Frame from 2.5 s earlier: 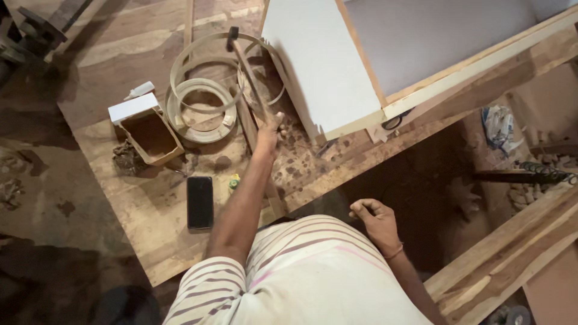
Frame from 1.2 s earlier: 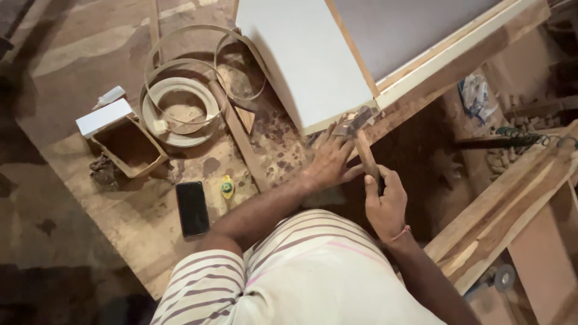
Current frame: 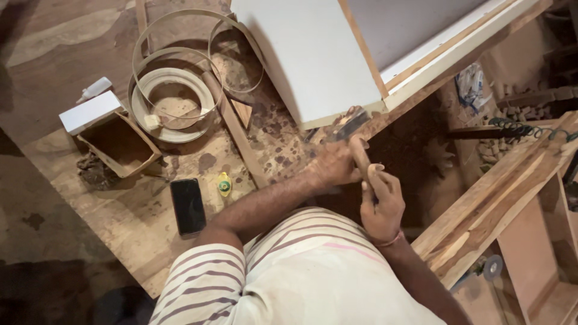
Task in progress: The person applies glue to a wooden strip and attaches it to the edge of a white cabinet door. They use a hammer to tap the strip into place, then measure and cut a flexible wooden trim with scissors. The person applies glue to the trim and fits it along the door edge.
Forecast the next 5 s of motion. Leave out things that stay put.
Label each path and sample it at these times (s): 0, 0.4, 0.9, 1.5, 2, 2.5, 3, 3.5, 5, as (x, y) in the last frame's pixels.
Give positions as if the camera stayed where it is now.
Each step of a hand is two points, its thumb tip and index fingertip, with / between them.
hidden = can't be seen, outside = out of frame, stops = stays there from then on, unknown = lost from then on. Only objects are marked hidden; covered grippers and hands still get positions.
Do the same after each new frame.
wooden-handled hammer: (362, 161) (369, 153) (369, 152) (371, 157) (367, 158) (358, 158) (358, 157) (339, 161) (333, 164)
left hand: (371, 167)/(364, 145) (371, 164)/(365, 128) (368, 164)/(365, 138) (374, 160)/(368, 128) (367, 163)/(364, 124) (367, 162)/(355, 140) (362, 161)/(357, 143) (353, 162)/(344, 130) (343, 160)/(336, 128)
right hand: (368, 178)/(373, 163) (370, 177)/(377, 159) (370, 177)/(375, 161) (373, 181)/(379, 165) (369, 179)/(374, 164) (361, 177)/(365, 162) (361, 176)/(364, 161) (350, 178)/(351, 162) (341, 176)/(341, 163)

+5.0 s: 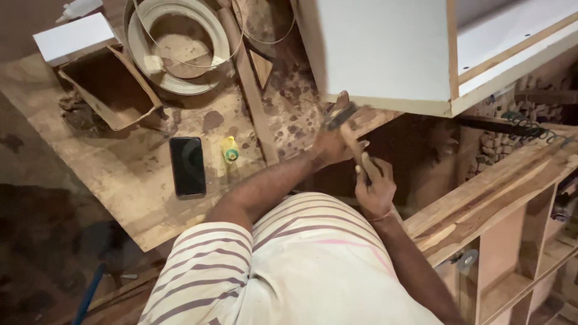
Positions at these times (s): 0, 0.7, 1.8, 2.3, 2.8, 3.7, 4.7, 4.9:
wooden-handled hammer: (356, 150) (357, 137) (321, 126) (326, 131) (342, 135) (361, 142) (383, 148) (379, 159)
left hand: (364, 144)/(365, 107) (357, 141)/(357, 105) (304, 179)/(297, 175) (308, 166)/(302, 155) (341, 134)/(333, 114) (370, 132)/(366, 101) (372, 131)/(353, 93) (375, 132)/(339, 89)
right hand: (361, 164)/(366, 151) (358, 155)/(364, 142) (328, 142)/(329, 131) (333, 149)/(335, 137) (344, 153)/(350, 142) (364, 162)/(372, 150) (379, 172)/(390, 162) (384, 172)/(395, 160)

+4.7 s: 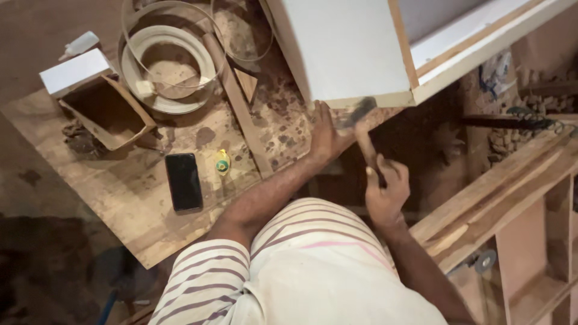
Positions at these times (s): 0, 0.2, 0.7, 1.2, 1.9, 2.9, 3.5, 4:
wooden-handled hammer: (367, 149) (364, 160) (378, 156) (393, 151) (424, 174) (422, 163) (395, 166) (384, 170)
left hand: (361, 136)/(338, 100) (363, 136)/(324, 98) (389, 155)/(354, 98) (400, 152)/(373, 95) (358, 122)/(321, 96) (326, 140)/(319, 123) (303, 195)/(298, 192) (296, 198)/(288, 198)
right hand: (366, 173)/(375, 161) (370, 172)/(378, 159) (380, 173)/(393, 162) (389, 171)/(401, 161) (410, 198)/(420, 191) (419, 177)/(418, 171) (399, 179)/(393, 175) (388, 182)/(384, 178)

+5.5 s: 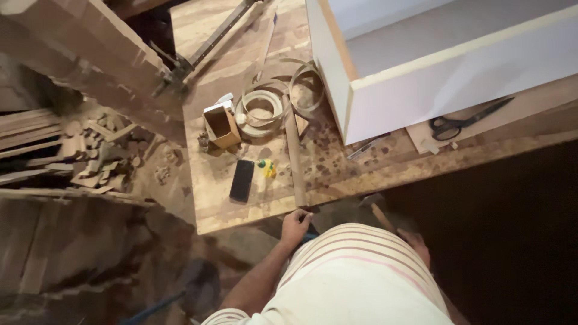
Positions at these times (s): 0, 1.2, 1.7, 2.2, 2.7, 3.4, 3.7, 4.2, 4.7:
wooden-handled hammer: (385, 222) (329, 161) (333, 166) (338, 180) stops
left hand: (311, 215)/(309, 215) (253, 190)/(253, 192) (262, 176)/(260, 175) (294, 202)/(292, 201) (302, 221)/(300, 219) (288, 218)/(286, 216) (262, 217)/(260, 215) (207, 219)/(207, 219) (191, 240)/(191, 240)
right hand: (395, 239)/(397, 228) (342, 172)/(345, 169) (353, 197)/(359, 198) (373, 202)/(377, 200) (387, 215)/(394, 216) (382, 222)/(389, 223) (366, 214)/(372, 218) (316, 218)/(319, 215) (306, 220)/(307, 217)

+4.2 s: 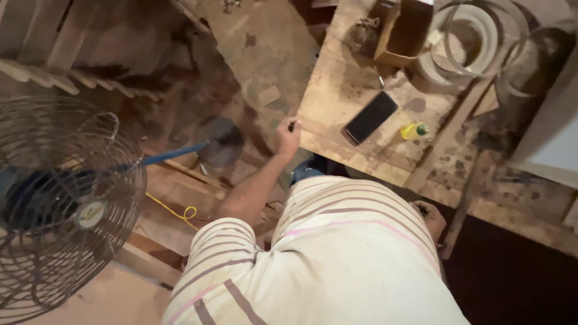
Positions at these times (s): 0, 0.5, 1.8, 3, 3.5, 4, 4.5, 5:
loose curled strip of flexible wooden trim: (508, 45) (508, 45) (508, 45) outside outside outside outside outside
left hand: (301, 120)/(299, 119) (272, 129)/(271, 128) outside outside outside outside outside outside
right hand: (412, 204)/(416, 202) (399, 197)/(401, 193) (320, 153)/(325, 157) (341, 99)/(341, 108) (485, 70)/(464, 37) outside outside outside

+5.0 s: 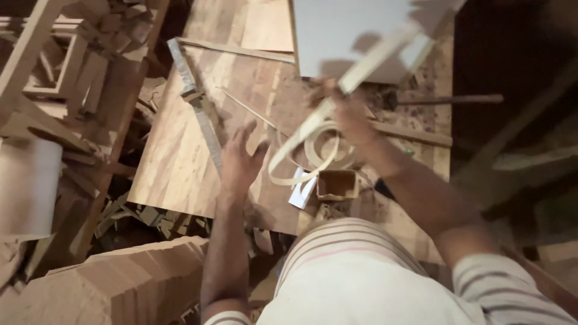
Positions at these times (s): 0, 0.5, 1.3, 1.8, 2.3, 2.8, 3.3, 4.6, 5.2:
loose curled strip of flexible wooden trim: (330, 104) (336, 95) (305, 108) (319, 97) (316, 94) (320, 92) (314, 84) (305, 78) (303, 79)
left hand: (266, 145)/(253, 124) (300, 100)/(292, 81) (282, 108)/(271, 90) (300, 77)/(293, 63) (287, 63)/(281, 53) (300, 55)/(292, 49) (295, 21)/(292, 17) outside outside
right hand: (330, 85)/(318, 87) (264, 148)/(257, 141) (290, 91)/(287, 96) (300, 100)/(295, 97) (297, 105)/(295, 102) (310, 85)/(308, 80) (306, 32)/(304, 31) (302, 11)/(304, 9) (303, 8)/(304, 11)

